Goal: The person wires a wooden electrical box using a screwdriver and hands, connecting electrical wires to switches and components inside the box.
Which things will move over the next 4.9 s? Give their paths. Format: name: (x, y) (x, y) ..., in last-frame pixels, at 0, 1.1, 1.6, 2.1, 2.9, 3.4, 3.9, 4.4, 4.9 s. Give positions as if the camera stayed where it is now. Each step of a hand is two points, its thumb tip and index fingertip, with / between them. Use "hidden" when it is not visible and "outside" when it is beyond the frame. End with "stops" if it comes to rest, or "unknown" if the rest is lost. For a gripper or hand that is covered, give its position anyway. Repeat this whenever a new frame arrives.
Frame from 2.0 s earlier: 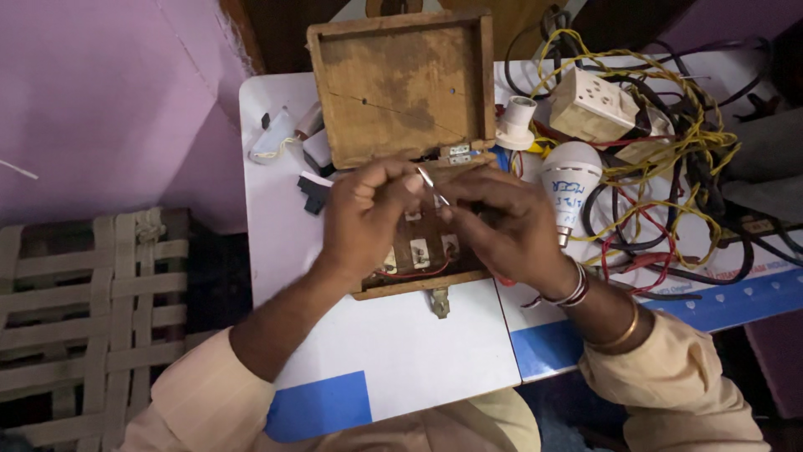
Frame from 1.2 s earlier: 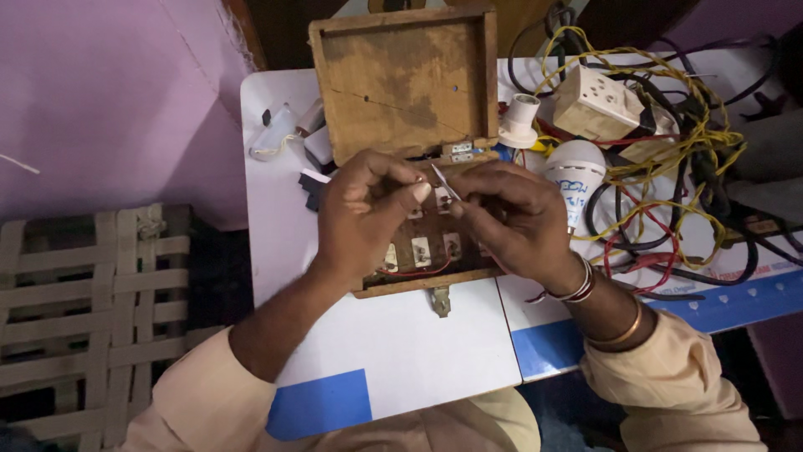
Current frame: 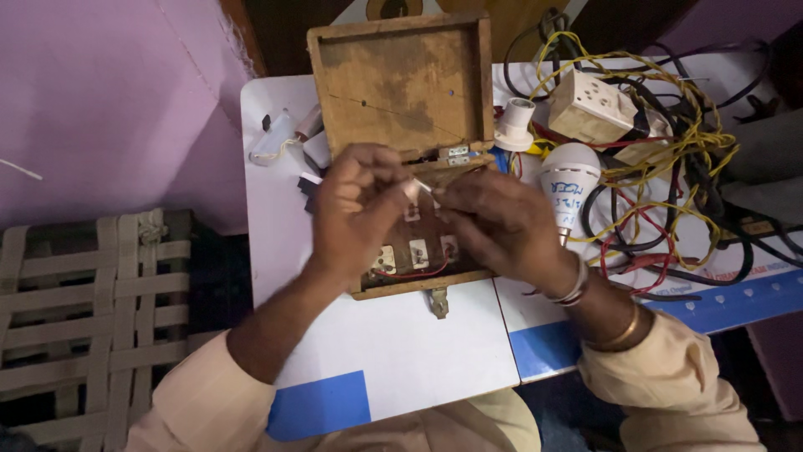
red-handled screwdriver: (462, 220) (495, 192) stops
left hand: (410, 189)/(401, 164) (395, 207)/(406, 190) (396, 207)/(405, 190) (392, 210)/(399, 200) (387, 212)/(401, 202) (387, 212)/(393, 205) (388, 208)/(400, 198) (387, 209)/(400, 194) (382, 213)/(392, 205)
right hand: (448, 216)/(447, 199) (481, 178)/(481, 154) stops

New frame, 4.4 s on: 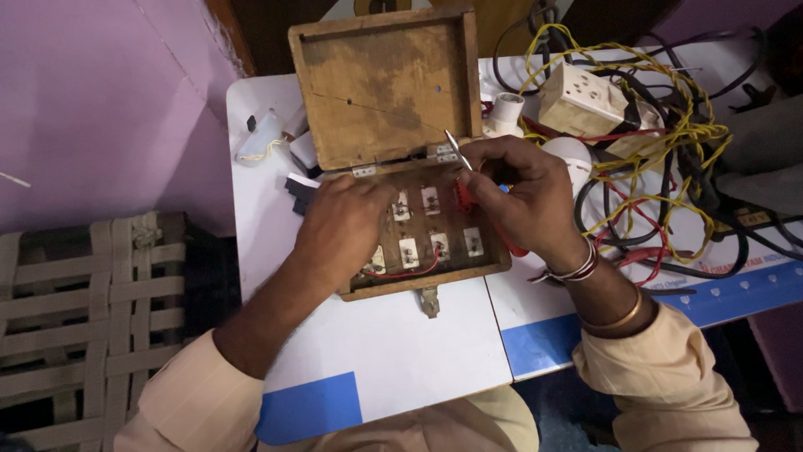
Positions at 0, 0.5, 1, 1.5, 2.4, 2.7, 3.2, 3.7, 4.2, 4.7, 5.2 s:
left hand: (375, 209)/(388, 194) (369, 213)/(380, 204) (383, 203)/(384, 190) (390, 211)/(391, 201) (391, 206)/(398, 191) (387, 213)/(397, 192) (386, 214)/(396, 193) (378, 200)/(385, 183) (382, 198)/(388, 189) stops

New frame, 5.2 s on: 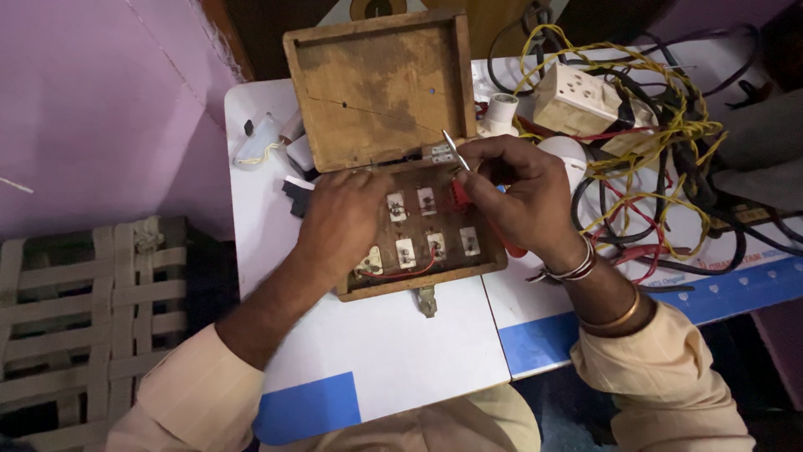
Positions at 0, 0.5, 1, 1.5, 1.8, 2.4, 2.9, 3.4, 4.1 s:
left hand: (381, 196)/(385, 179) (377, 204)/(381, 195) (382, 202)/(389, 178) (388, 198)/(392, 191) (380, 209)/(391, 193) (382, 203)/(391, 191) (380, 201)/(391, 192) (380, 201)/(388, 186) (374, 218)/(381, 205)

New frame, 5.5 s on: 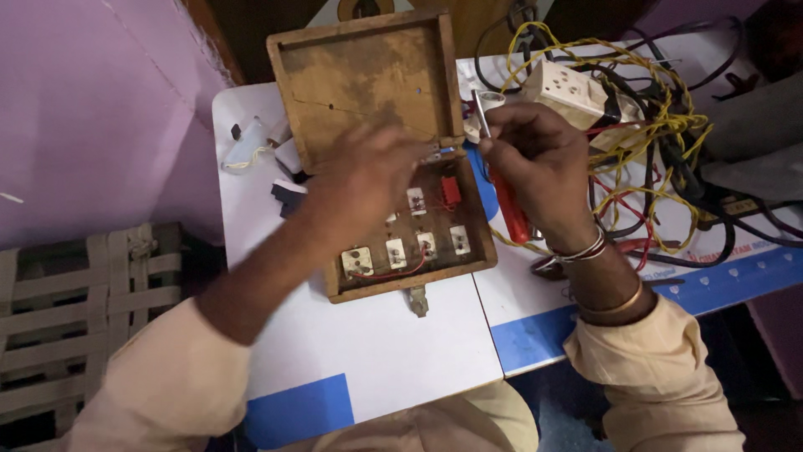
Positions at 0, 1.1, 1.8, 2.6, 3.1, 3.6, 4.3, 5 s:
red-handled screwdriver: (498, 169) (425, 214) (426, 212) (400, 213) (399, 204) (396, 208) (407, 214) (404, 217)
left hand: (418, 171)/(426, 150) (366, 183)/(379, 165) (377, 185)/(384, 160) (365, 177)/(358, 166) (378, 185)/(359, 183) (366, 183)/(348, 181) (361, 186)/(341, 180) (371, 194)/(345, 185)
right hand: (488, 146)/(492, 122) (424, 202)/(402, 180) (417, 207)/(405, 185) (395, 230)/(385, 183) (393, 215)/(381, 173) (392, 222)/(377, 177) (403, 219)/(391, 186) (404, 226)/(389, 187)

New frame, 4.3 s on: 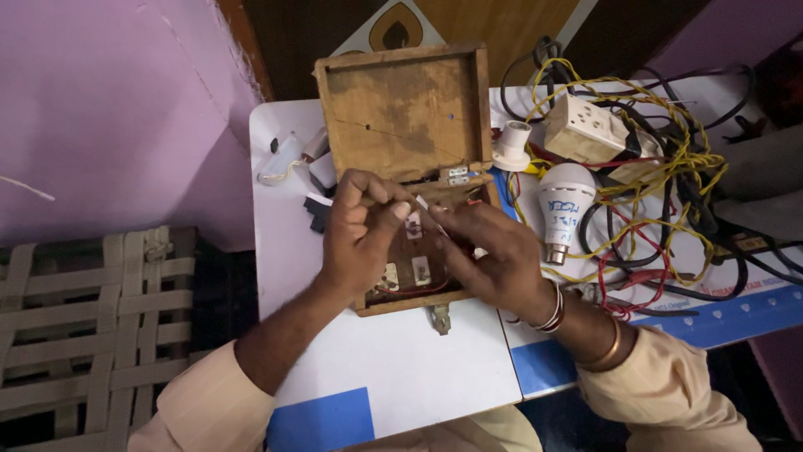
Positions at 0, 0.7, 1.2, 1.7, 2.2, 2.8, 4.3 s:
red-handled screwdriver: (448, 236) (444, 239) (443, 236) (444, 232) (441, 231) (443, 237) (454, 256)
left hand: (402, 206)/(384, 199) (410, 214)/(387, 204) (408, 213)/(385, 202) (415, 216)/(391, 209) (415, 219)/(391, 208) (405, 210)/(379, 198) (404, 211)/(384, 199)

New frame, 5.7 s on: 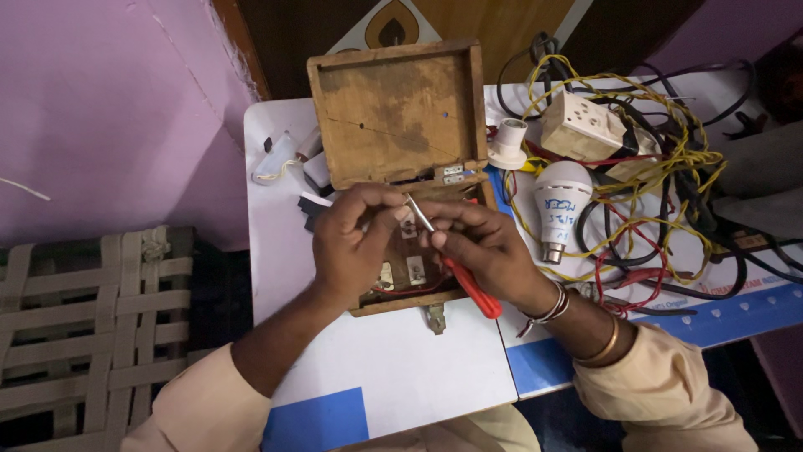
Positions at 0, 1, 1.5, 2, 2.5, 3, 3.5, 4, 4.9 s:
red-handled screwdriver: (450, 256) (451, 248) (450, 255) (406, 236) (419, 245) (422, 240) (420, 249) (417, 255) (417, 255)
short red wire piece: (408, 206) (427, 221) (430, 226) (475, 201) (455, 192) (452, 193) stops
left hand: (400, 210)/(393, 203) (421, 223)/(417, 214) (423, 221)/(446, 205) (405, 188)/(437, 180) (434, 213)/(440, 200) (440, 218)/(450, 184) (440, 222)/(449, 189) (433, 220)/(446, 191) (433, 221)/(446, 193)
right hand: (438, 239)/(419, 211) (442, 231)/(427, 217) (444, 233)/(437, 232) (489, 196)/(497, 193) (471, 204)/(465, 190) (462, 202)/(468, 193) (459, 208)/(463, 196) (466, 194)/(469, 188) (459, 202)/(466, 191)

